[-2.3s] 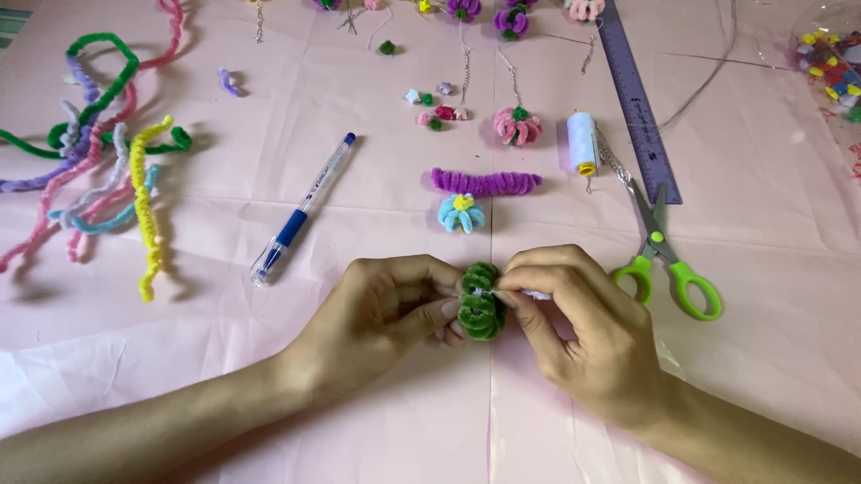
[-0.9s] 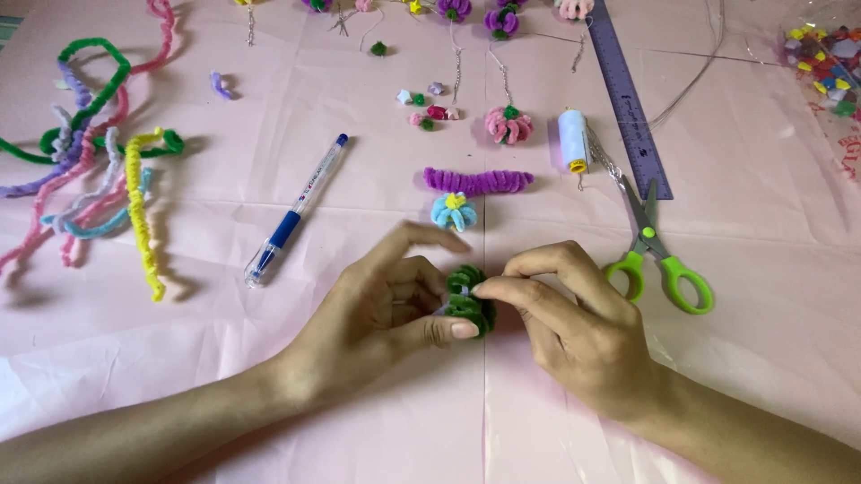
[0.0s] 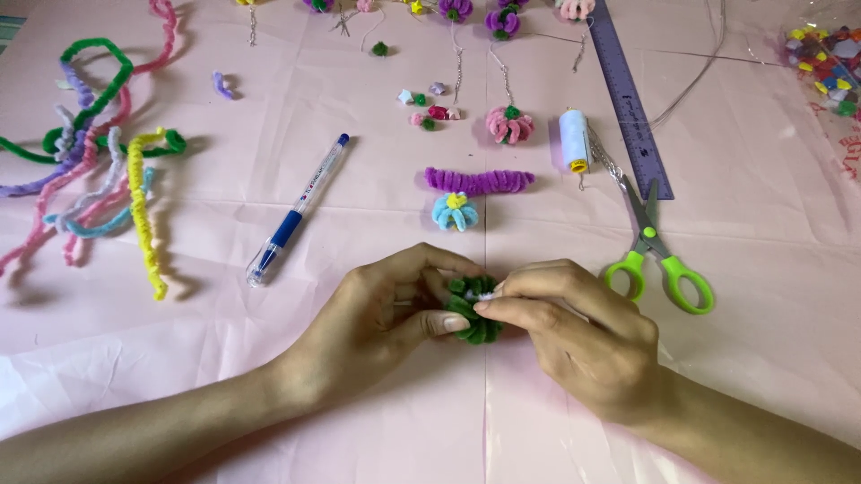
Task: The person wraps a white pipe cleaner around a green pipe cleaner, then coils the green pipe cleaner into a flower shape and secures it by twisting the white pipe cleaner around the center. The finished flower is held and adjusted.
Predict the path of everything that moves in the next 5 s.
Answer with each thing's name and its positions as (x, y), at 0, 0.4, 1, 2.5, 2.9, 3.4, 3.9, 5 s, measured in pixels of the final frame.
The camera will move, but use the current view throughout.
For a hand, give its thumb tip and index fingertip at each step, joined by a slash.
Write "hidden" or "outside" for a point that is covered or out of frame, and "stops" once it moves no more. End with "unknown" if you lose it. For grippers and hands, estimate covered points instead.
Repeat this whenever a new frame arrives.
left hand: (462, 320)/(478, 279) (449, 306)/(446, 296) (463, 324)/(470, 254) (465, 323)/(471, 279) (472, 353)/(475, 276) (460, 325)/(482, 272) (457, 316)/(448, 276) (457, 323)/(469, 309)
right hand: (516, 295)/(485, 306) (490, 295)/(493, 283) (489, 291)/(490, 284) (512, 290)/(496, 273) (506, 293)/(496, 278) (535, 270)/(489, 269) (519, 268)/(498, 259) (494, 290)/(489, 268)

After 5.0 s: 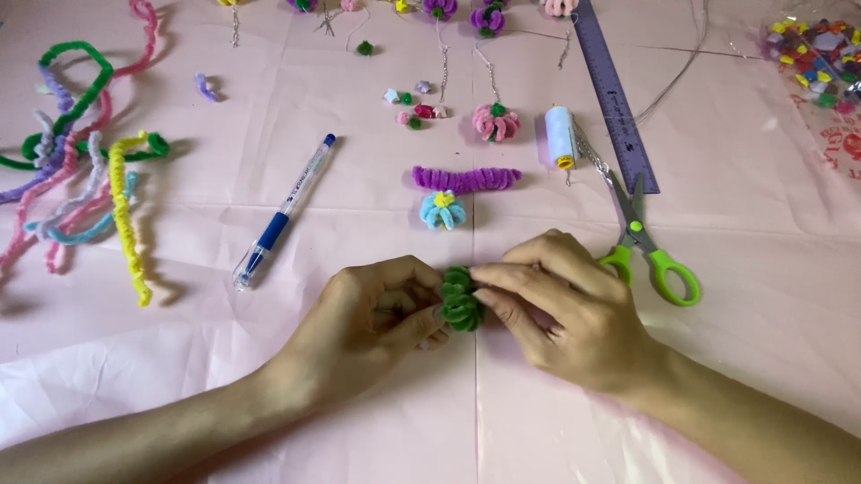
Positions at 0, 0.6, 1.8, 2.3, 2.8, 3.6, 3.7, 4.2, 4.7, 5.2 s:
left hand: (446, 321)/(458, 306) (451, 314)/(445, 317) (464, 351)/(445, 289) (454, 323)/(458, 275) (446, 307)/(460, 272) (458, 349)/(467, 249) (457, 341)/(462, 260) (455, 339)/(463, 273) stops
right hand: (482, 287)/(475, 265) (494, 284)/(492, 287) (474, 296)/(468, 280) (495, 282)/(479, 260) (501, 291)/(488, 277) (500, 301)/(482, 289) (496, 303)/(482, 287) (477, 327)/(482, 274) (505, 315)/(493, 303) (516, 340)/(505, 330)

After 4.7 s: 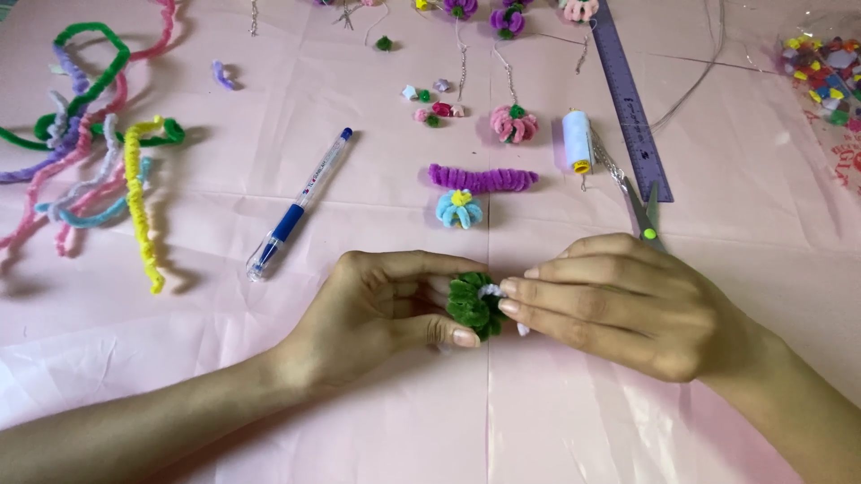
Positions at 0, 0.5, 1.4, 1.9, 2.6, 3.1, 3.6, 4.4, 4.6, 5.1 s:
green pipe cleaner flower with white center: (475, 305) (479, 306) (475, 285) (484, 312) (488, 298) (495, 347) (486, 312) (485, 315) (485, 316) (489, 323)
left hand: (470, 340)/(486, 274) (470, 340)/(484, 276) (465, 317)/(488, 245) (477, 343)/(496, 283) (473, 331)/(494, 257) (479, 374)/(518, 320) (478, 354)/(485, 288) (478, 353)/(491, 290) (481, 358)/(492, 288) (470, 357)/(497, 301)
right hand: (524, 316)/(514, 304) (536, 341)/(524, 331) (567, 289)/(530, 288) (501, 306)/(514, 298) (522, 303)/(529, 311) (528, 358)/(516, 359) (505, 326)/(518, 312) (506, 336)/(504, 302) (496, 332)/(505, 305) (535, 311)/(503, 323)

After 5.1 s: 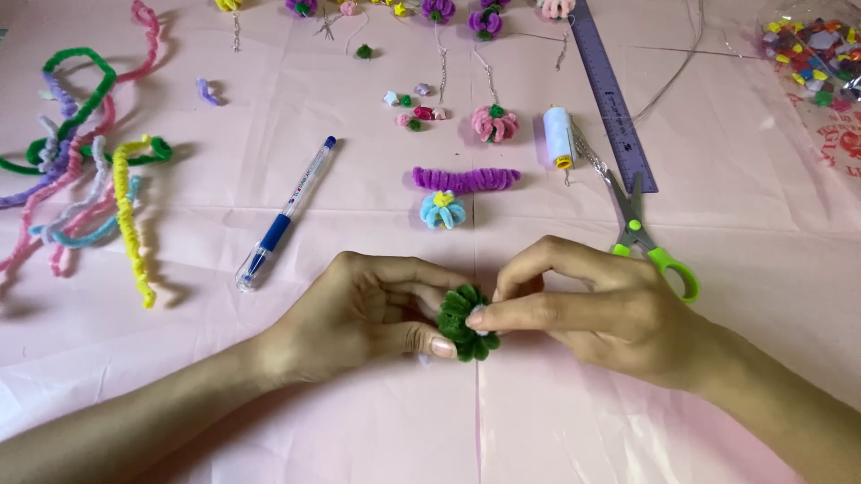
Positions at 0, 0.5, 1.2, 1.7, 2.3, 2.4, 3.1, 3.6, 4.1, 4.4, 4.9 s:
green pipe cleaner flower with white center: (468, 321) (465, 333) (463, 319) (460, 305) (458, 308) (455, 309) (455, 302) (456, 279) (463, 281) (450, 291) (452, 293)
left hand: (450, 356)/(477, 299) (450, 373)/(478, 305) (452, 354)/(472, 290) (457, 348)/(467, 275) (457, 343)/(449, 289) (460, 348)/(449, 288) (461, 348)/(447, 294) (432, 296)/(443, 246) (431, 297)/(440, 271) (453, 333)/(447, 240) (448, 327)/(462, 266)
right hand: (511, 307)/(478, 320) (484, 335)/(470, 317) (475, 316)/(470, 297) (477, 324)/(466, 290) (462, 342)/(470, 290) (468, 331)/(464, 294) (466, 320)/(485, 303) (483, 310)/(458, 247) (487, 302)/(485, 288) (491, 311)/(471, 302) (484, 300)/(494, 287)

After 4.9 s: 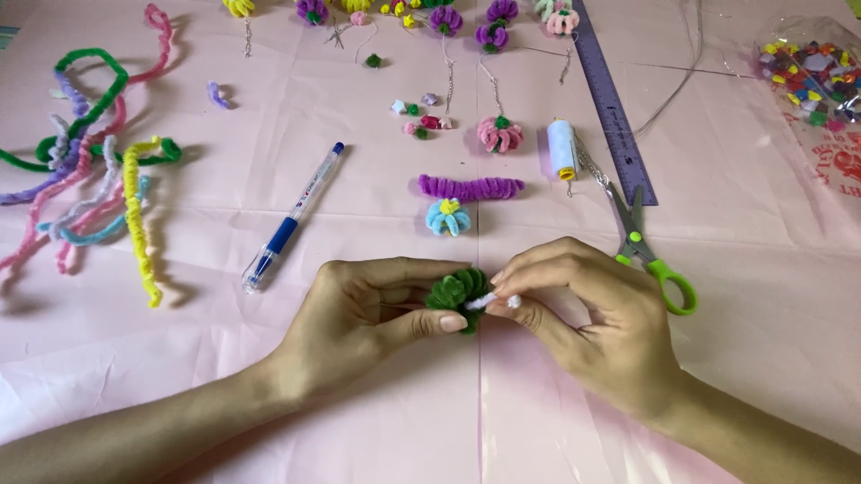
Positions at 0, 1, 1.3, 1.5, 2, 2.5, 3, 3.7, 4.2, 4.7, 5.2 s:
green pipe cleaner flower with white center: (460, 297) (458, 304) (459, 328) (460, 335) (464, 318) (454, 302) (461, 309) (461, 328) (458, 313) (462, 317) (465, 297)
left hand: (455, 330)/(469, 271) (443, 296)/(481, 283) (449, 306)/(466, 346) (451, 311)/(468, 351) (454, 315)/(483, 304) (447, 287)/(473, 288) (455, 304)/(477, 295) (464, 376)/(460, 307) (468, 358)/(454, 296) (468, 359)/(452, 305) (449, 298)/(467, 287)
right hand: (492, 305)/(502, 292) (484, 309)/(515, 281) (506, 314)/(494, 318) (500, 311)/(479, 315) (508, 334)/(489, 312) (492, 315)/(481, 299) (491, 334)/(485, 320) (499, 362)/(488, 334) (480, 346)/(486, 321) (484, 338)/(488, 334) (511, 302)/(502, 269)

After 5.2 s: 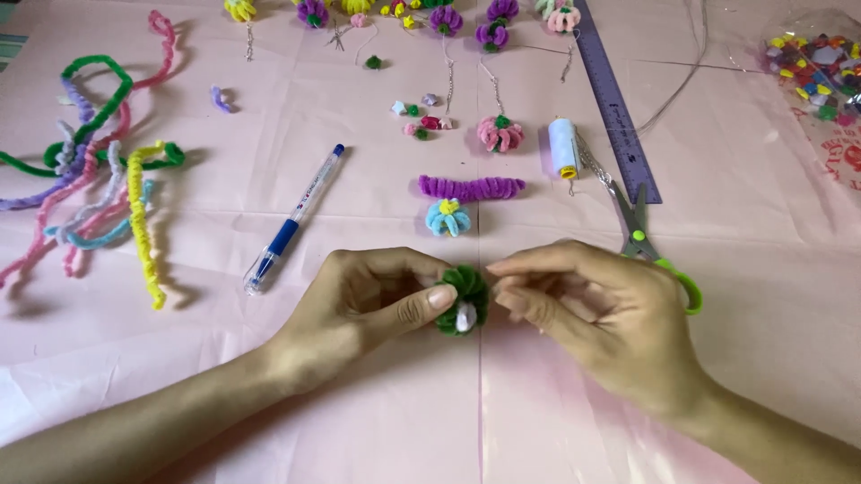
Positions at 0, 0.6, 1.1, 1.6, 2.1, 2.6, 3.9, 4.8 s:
green pipe cleaner flower with white center: (461, 300) (465, 320) (467, 309) (464, 303) (468, 297) (466, 303) stops
left hand: (445, 301)/(464, 290) (456, 324)/(474, 314) (452, 320)/(473, 291) (444, 302)/(469, 294) (445, 315)/(455, 281) (458, 333)/(466, 291) (456, 341)/(457, 292) (459, 345)/(467, 274)
right hand: (506, 305)/(498, 271) (468, 342)/(490, 333) (480, 309)/(499, 305) (477, 319)/(481, 292) (487, 306)/(488, 281) (480, 318)/(486, 296) (486, 318)/(493, 321) (485, 312)/(495, 321)

